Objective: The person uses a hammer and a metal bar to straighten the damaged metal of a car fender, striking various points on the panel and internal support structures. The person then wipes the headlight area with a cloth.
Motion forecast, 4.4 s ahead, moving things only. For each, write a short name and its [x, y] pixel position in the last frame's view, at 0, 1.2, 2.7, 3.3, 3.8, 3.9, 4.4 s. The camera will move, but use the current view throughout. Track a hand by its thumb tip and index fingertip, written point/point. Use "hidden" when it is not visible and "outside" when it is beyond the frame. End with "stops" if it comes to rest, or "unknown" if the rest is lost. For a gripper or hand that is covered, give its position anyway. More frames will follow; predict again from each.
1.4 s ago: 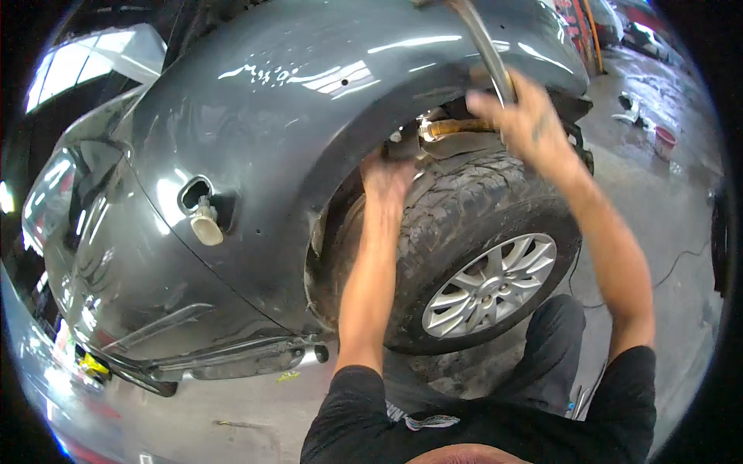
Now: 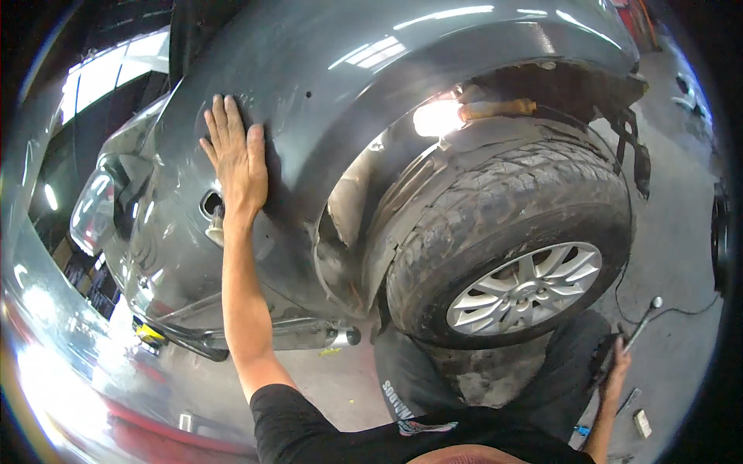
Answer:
metal-handled hammer: [634, 335] [603, 406] outside outside outside outside outside
left hand: [257, 123]/[228, 94] [235, 37]/[235, 29] [459, 6]/outside [263, 117]/[244, 154] outside outside [227, 183]/[236, 221]
right hand: [621, 336]/[615, 328] [592, 417]/[595, 424] outside outside outside outside outside

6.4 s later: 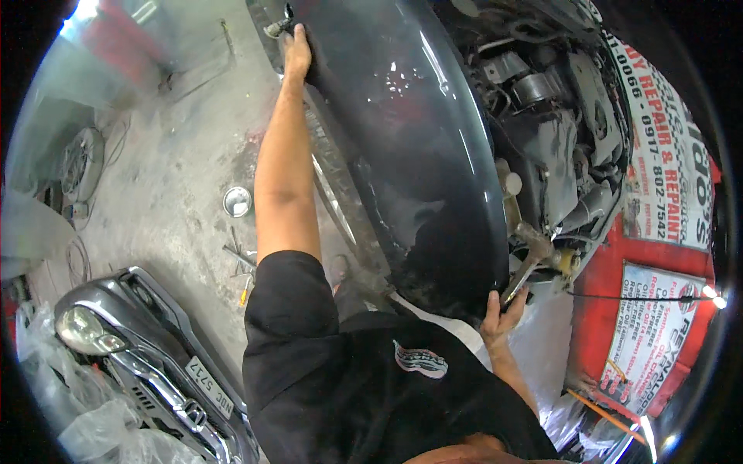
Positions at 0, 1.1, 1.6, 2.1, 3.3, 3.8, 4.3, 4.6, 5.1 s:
metal-handled hammer: [521, 271] [512, 250] [515, 307] [523, 318] [489, 328] [473, 325] [466, 333] [456, 337] [461, 326]
left hand: [283, 23]/[274, 31] [441, 297]/[429, 276] [491, 292]/[500, 270] [490, 278]/[469, 247] [474, 312]/[472, 290] [457, 315]/[456, 309] [406, 304]/[400, 294] [417, 296]/[421, 284] [411, 295]/[414, 286]
right hand: [491, 288]/[509, 272] [493, 285]/[504, 265] [505, 330]/[516, 315] [511, 339]/[518, 325] [490, 332]/[483, 320] [483, 313]/[469, 312] [470, 321]/[462, 309] [458, 325]/[455, 310] [458, 315]/[456, 308]

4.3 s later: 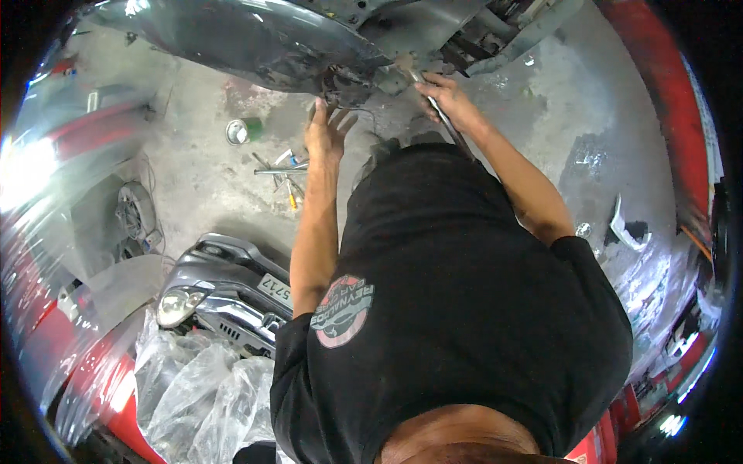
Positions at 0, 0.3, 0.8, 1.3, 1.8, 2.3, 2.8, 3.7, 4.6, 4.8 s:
metal-handled hammer: [433, 103] [424, 114] [423, 98] [375, 88] [387, 82] [466, 88] [432, 78] [452, 113] [533, 178] [545, 186]
left hand: [317, 97]/[325, 95] [322, 83]/[349, 76] [319, 86]/[343, 82] [356, 131]/[359, 125] [362, 182]/[364, 174] [378, 194]/[380, 193] [368, 154]/[370, 151] [349, 97]/[357, 86] [393, 102]/[362, 80] [389, 98]/[357, 80]
right hand: [416, 81]/[413, 77] [404, 94]/[408, 83] [399, 82]/[403, 79] [350, 69]/[345, 68] [364, 68]/[356, 63] [457, 88]/[450, 77] [424, 81]/[420, 66] [452, 117]/[448, 106] [531, 177]/[530, 168] [543, 190]/[544, 179]

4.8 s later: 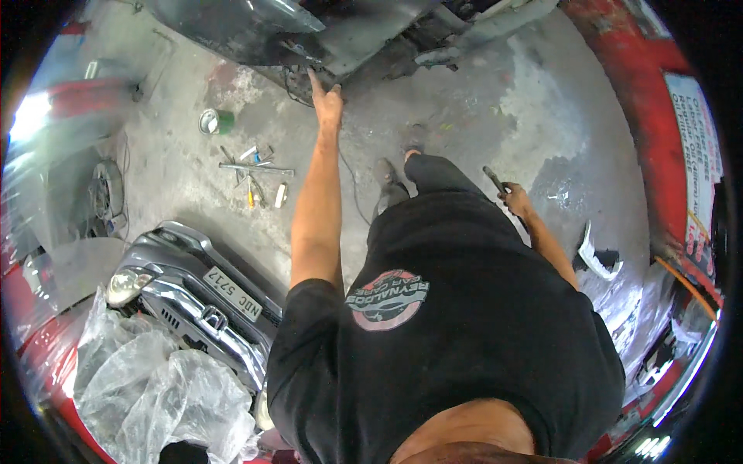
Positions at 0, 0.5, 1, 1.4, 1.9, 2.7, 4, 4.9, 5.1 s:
metal-handled hammer: [502, 188] [527, 202] [558, 198] [572, 147] [640, 82] outside outside stops
left hand: [338, 81]/[311, 63] [333, 103]/[318, 79] [461, 132]/[453, 128] [518, 48]/[515, 47] unknown
right hand: [499, 191]/[500, 182] [523, 202]/[524, 196] [556, 190]/[555, 194] [573, 142]/[569, 143] [638, 79]/[637, 79] outside outside unknown

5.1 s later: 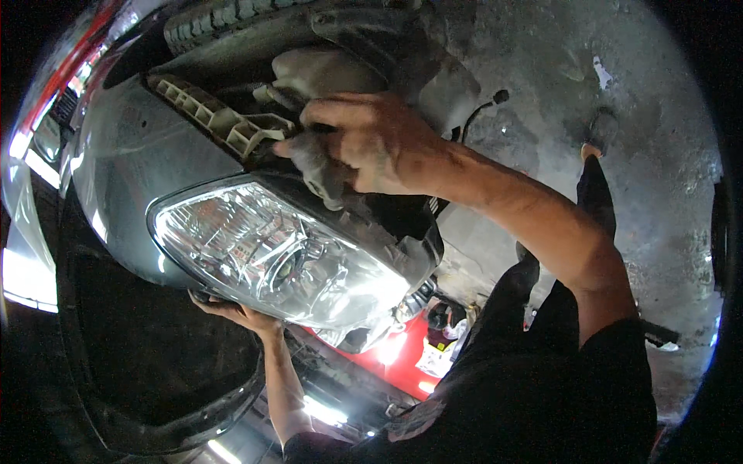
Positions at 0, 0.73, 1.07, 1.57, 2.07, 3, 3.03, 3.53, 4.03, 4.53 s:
metal-handled hammer: [325, 169] [346, 121] [322, 190] [349, 167] [368, 172] [395, 96] [396, 96] [337, 149] [316, 156] [328, 149]
left hand: [233, 288]/[193, 286] [240, 292]/[194, 289] [243, 287]/[195, 284] [240, 284]/[193, 283] [234, 280]/[193, 280] [226, 275]/[191, 278] stops
right hand: [336, 162]/[309, 141] [348, 142]/[328, 114] [342, 206]/[307, 176] [361, 191]/[316, 144] [368, 204]/[316, 145] [384, 125]/[406, 128] [385, 124]/[408, 126] [351, 169]/[364, 161] [331, 192]/[351, 172] [343, 166]/[360, 155]

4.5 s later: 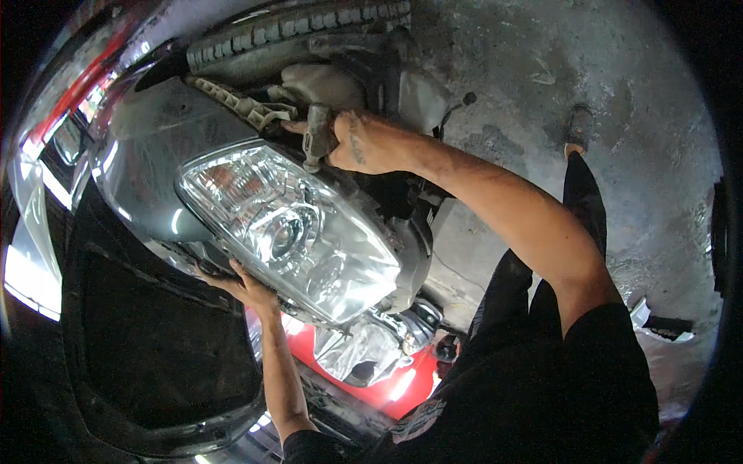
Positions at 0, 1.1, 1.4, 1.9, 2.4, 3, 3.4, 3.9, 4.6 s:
metal-handled hammer: [324, 138] [548, 249] [554, 276] [449, 346] [376, 342] [320, 320] [320, 324] stops
left hand: [233, 257]/[197, 262] [241, 250]/[209, 243] [469, 331]/[461, 320] [484, 318]/[484, 311] [489, 318]/[490, 312] [458, 300]/[460, 296] [421, 294]/[423, 288] [358, 304]/[355, 300] [358, 302]/[352, 298]
right hand: [335, 150]/[349, 144] [541, 255]/[541, 241] [548, 283]/[553, 268] [448, 350]/[448, 337] [386, 346]/[385, 340] [329, 319]/[323, 316] stops

